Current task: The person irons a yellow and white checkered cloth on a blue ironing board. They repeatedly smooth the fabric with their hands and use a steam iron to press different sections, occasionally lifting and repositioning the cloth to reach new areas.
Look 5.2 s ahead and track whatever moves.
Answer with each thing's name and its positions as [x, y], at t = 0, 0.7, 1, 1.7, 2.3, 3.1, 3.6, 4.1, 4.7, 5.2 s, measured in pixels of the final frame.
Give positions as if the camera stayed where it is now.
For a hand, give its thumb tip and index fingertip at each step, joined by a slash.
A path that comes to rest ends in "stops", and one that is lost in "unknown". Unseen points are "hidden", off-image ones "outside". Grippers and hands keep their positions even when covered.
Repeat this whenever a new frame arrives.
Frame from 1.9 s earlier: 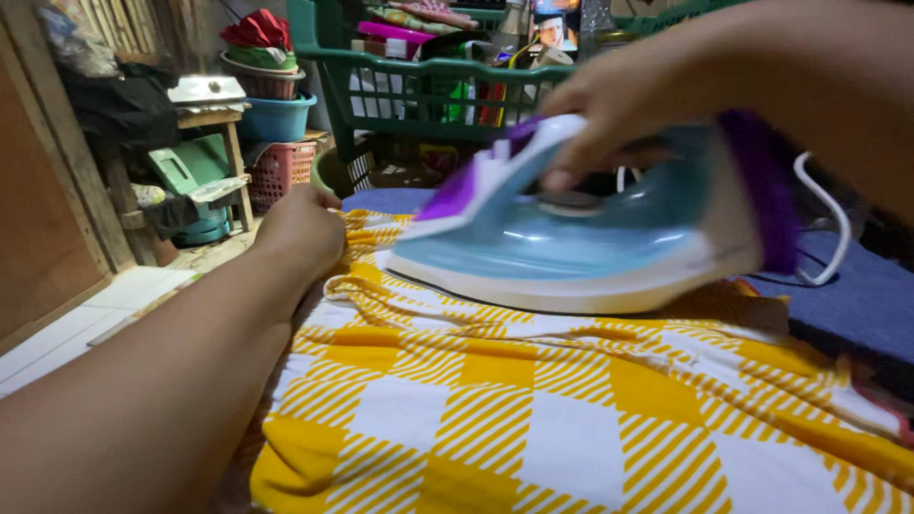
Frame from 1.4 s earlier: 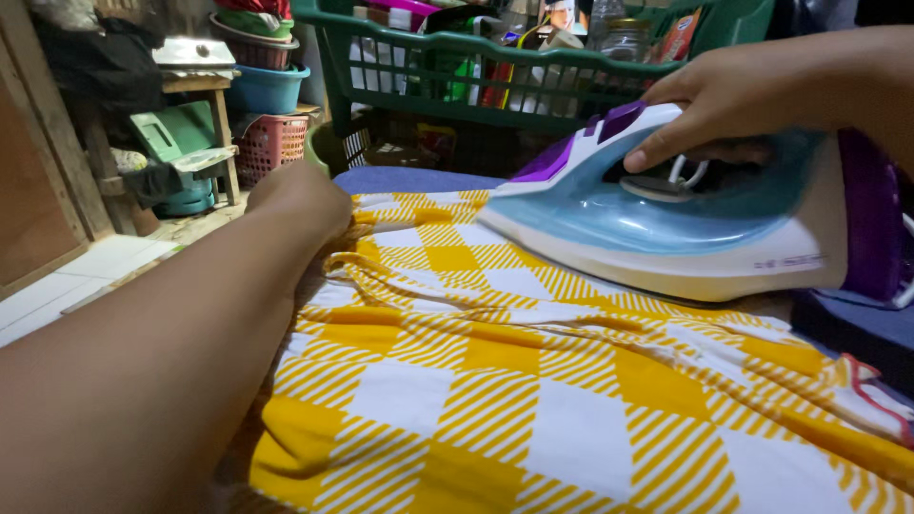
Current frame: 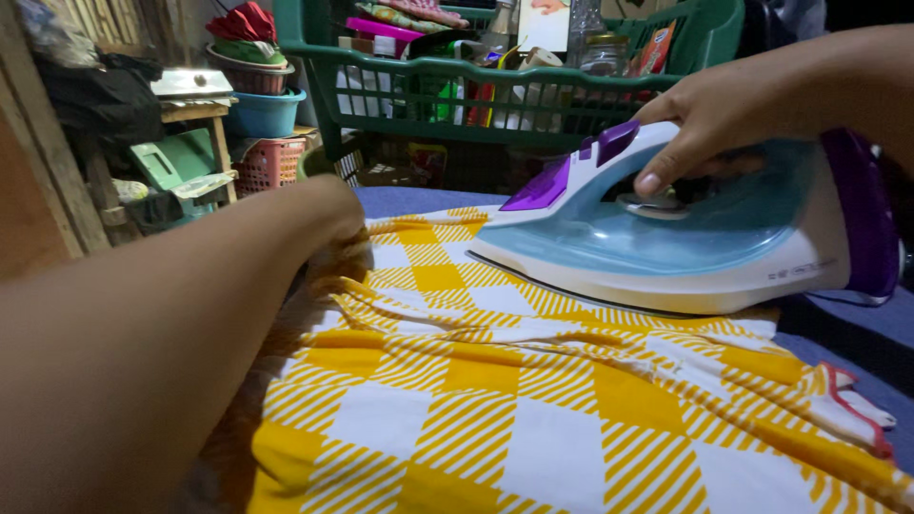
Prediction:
white, blue and purple steam iron: [693, 226] [655, 207] [659, 213] [710, 206] [656, 161] [638, 207] [598, 191] [521, 199] [526, 202] [666, 205]
yellow and white checkered cloth: [514, 368] [516, 352] [522, 353] [529, 358] [554, 379] [523, 362] [492, 349] [508, 356] [493, 346] [520, 347]
left hand: [355, 214]/[350, 203] [344, 187]/[336, 185] [348, 192]/[336, 185] [405, 183]/[382, 184] [504, 170]/[500, 173] [422, 216]/[400, 207] [349, 205]/[342, 199] [339, 206]/[332, 206] [341, 244]/[328, 233] [334, 255]/[313, 235]
right hand: [641, 199]/[665, 174] [594, 161]/[653, 141] [632, 194]/[658, 169] [711, 219]/[691, 185] [651, 178]/[711, 156] [585, 176]/[630, 162] [554, 165]/[610, 144] [490, 166]/[543, 138] [473, 175]/[556, 164] [602, 170]/[657, 146]

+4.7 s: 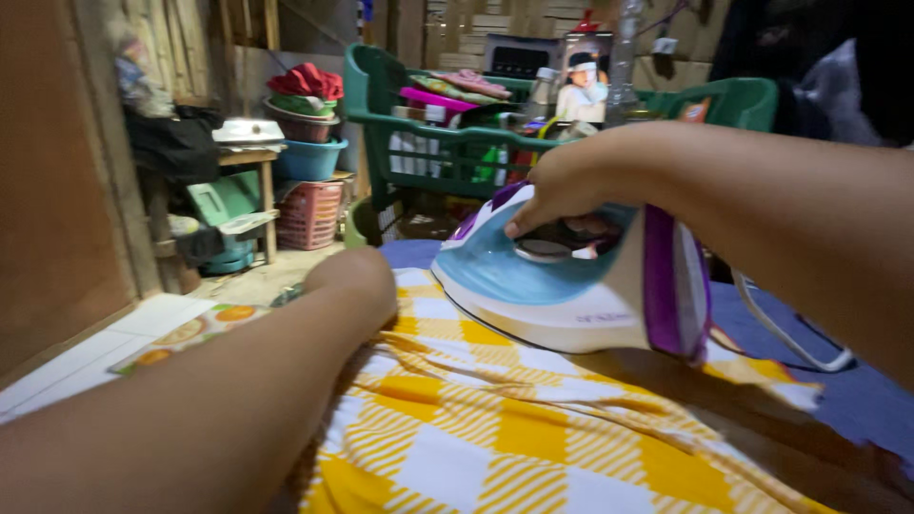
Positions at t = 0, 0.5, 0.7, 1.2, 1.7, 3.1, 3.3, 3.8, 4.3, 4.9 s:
white, blue and purple steam iron: [571, 274] [712, 290] [655, 303] [565, 283] [815, 327] [894, 204] stops
yellow and white checkered cloth: [521, 407] [549, 411] [548, 414] [552, 425] [538, 405] [531, 411] [534, 405] [531, 395] [523, 196] [520, 297]
left hand: [380, 293]/[368, 282] [373, 304]/[355, 283] [373, 300]/[352, 279] [380, 312]/[360, 291] [359, 297]/[339, 282] [391, 270]/[366, 282] [383, 259]/[372, 269] [377, 284]/[355, 287] [436, 106]/[435, 110] [361, 256]/[359, 270]
right hand: [512, 237]/[593, 231] [638, 240]/[693, 219] [588, 255]/[635, 236] [509, 239]/[549, 216] [736, 276]/[763, 251] [698, 316]/[707, 322] [647, 303]/[658, 304] [622, 293]/[620, 304] [715, 73]/[676, 69] [710, 312]/[708, 317]

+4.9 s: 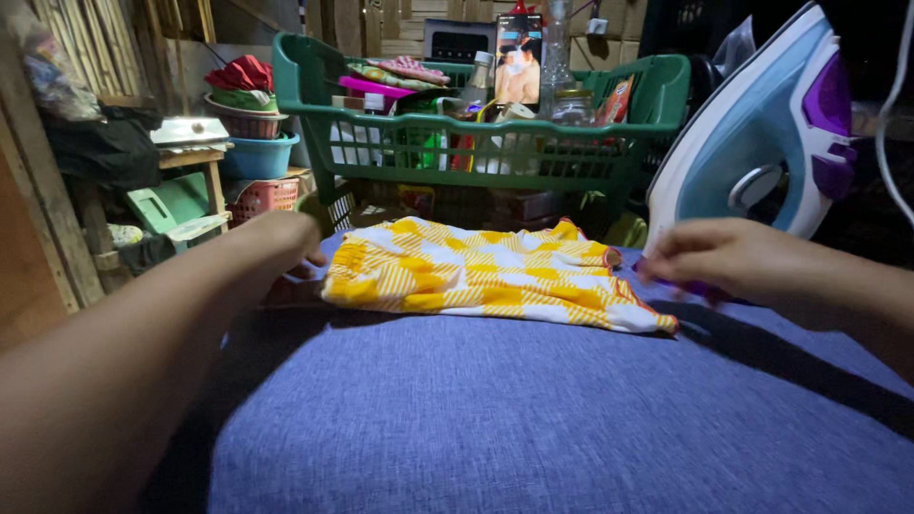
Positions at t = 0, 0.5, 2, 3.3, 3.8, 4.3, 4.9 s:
yellow and white checkered cloth: [486, 274] [488, 268] [479, 294] [493, 299] [504, 299] [508, 305] [490, 301]
left hand: [328, 246]/[328, 261] [375, 247]/[390, 203] [787, 437]/[740, 397] [681, 419]/[683, 383] [710, 440]/[695, 432] [475, 368]/[450, 361] [664, 382]/[655, 355]
right hand: [654, 272]/[654, 277] [616, 311]/[603, 285] [591, 243]/[580, 252] [684, 346]/[649, 319] [765, 391]/[719, 377] [732, 427]/[718, 412] [624, 216]/[609, 220]

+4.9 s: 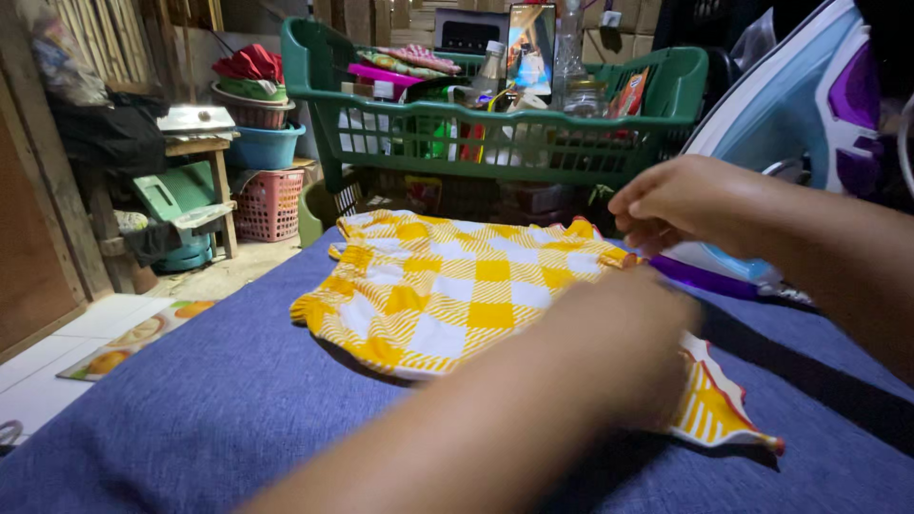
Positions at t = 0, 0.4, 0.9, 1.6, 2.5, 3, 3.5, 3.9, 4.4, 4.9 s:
white, blue and purple steam iron: [783, 143] [783, 143] [783, 143] [783, 143] [783, 143] [752, 154] [662, 170] [619, 262] [557, 265] [544, 251]
yellow and white checkered cloth: [493, 293] [496, 302] [503, 304] [497, 301] [538, 313] [529, 306] [529, 306] [508, 324] [514, 338] [532, 341]
left hand: [669, 377]/[661, 349] [740, 481]/[739, 448] [763, 469]/[749, 380] [780, 497]/[759, 386] [572, 334]/[528, 288] [501, 310]/[454, 267] [491, 290]/[443, 256] [386, 236]/[357, 230] [371, 232]/[341, 210] [355, 251]/[338, 263]
right hand: [629, 207]/[613, 211] [594, 232]/[578, 234] [591, 243]/[590, 242] [593, 254]/[596, 250] [603, 287]/[624, 288] [771, 210]/[771, 205] [687, 85]/[695, 112] [580, 192]/[606, 190] [549, 199]/[581, 195] [464, 203]/[494, 171]

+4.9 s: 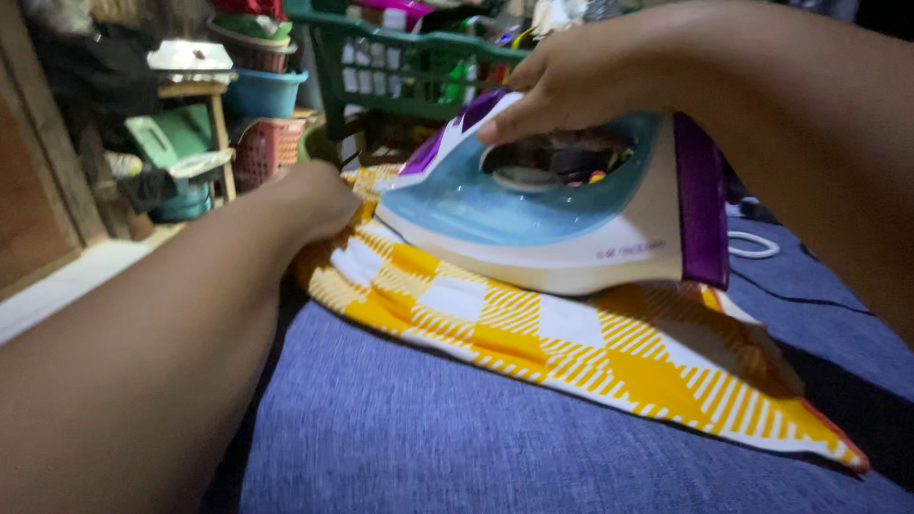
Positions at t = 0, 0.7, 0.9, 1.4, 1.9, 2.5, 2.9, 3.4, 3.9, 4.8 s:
white, blue and purple steam iron: [564, 200] [648, 226] [571, 224] [613, 229] [668, 249] [601, 235] [669, 240] [655, 242] [593, 220] [531, 215]
yellow and white checkered cloth: [536, 307] [512, 297] [511, 310] [519, 316] [468, 297] [508, 324] [493, 294] [469, 278] [505, 302] [522, 311]
left hand: [352, 199]/[334, 212] [339, 209]/[314, 215] [337, 216]/[320, 220] [349, 218]/[323, 223] [333, 203]/[317, 207] [344, 225]/[329, 221] [335, 208]/[331, 222] [322, 207]/[315, 215] [322, 206]/[317, 214] [319, 216]/[307, 213]
right hand: [473, 147]/[509, 115] [610, 162]/[643, 157] [522, 157]/[561, 151] [529, 172]/[571, 160] [653, 190]/[638, 158] [539, 182]/[540, 153] [639, 188]/[659, 147] [632, 207]/[609, 169] [552, 189]/[561, 136] [472, 181]/[505, 126]

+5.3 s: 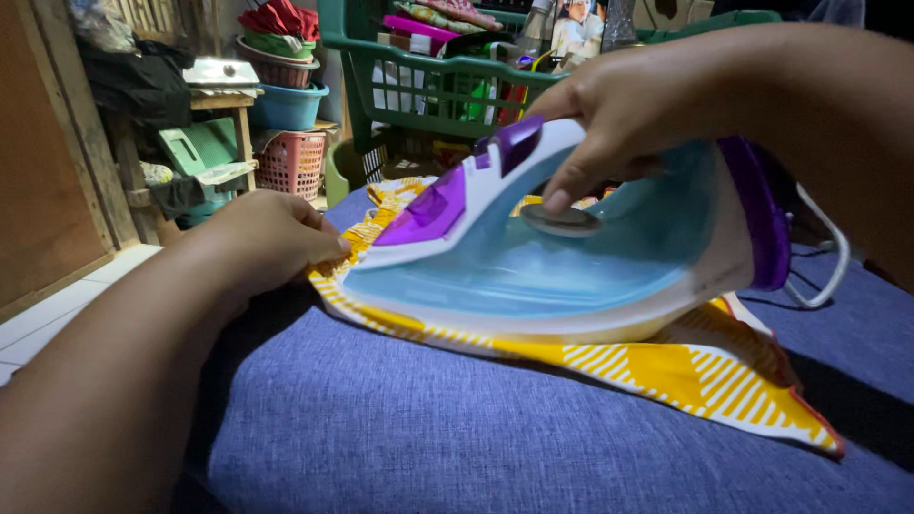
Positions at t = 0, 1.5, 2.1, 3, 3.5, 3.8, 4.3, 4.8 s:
white, blue and purple steam iron: [571, 243] [641, 234] [639, 230] [621, 228] [710, 253] [749, 281] [751, 280] [736, 280]
yellow and white checkered cloth: [550, 336] [513, 285] [531, 316] [529, 316] [515, 299] [497, 293] [526, 308] [509, 310]
left hand: [346, 252]/[336, 252] [602, 387]/[585, 378] [780, 474]/[729, 420] [899, 510]/[879, 495] [870, 487]/[819, 477] outside/[821, 512] [491, 356]/[506, 344] [371, 233]/[362, 237]
right hand: [541, 219]/[538, 173] [570, 205]/[609, 159] [571, 204]/[615, 157] [555, 198]/[596, 149] [616, 217]/[663, 176] [673, 229]/[697, 200] [694, 228]/[706, 192] [673, 226]/[708, 180]

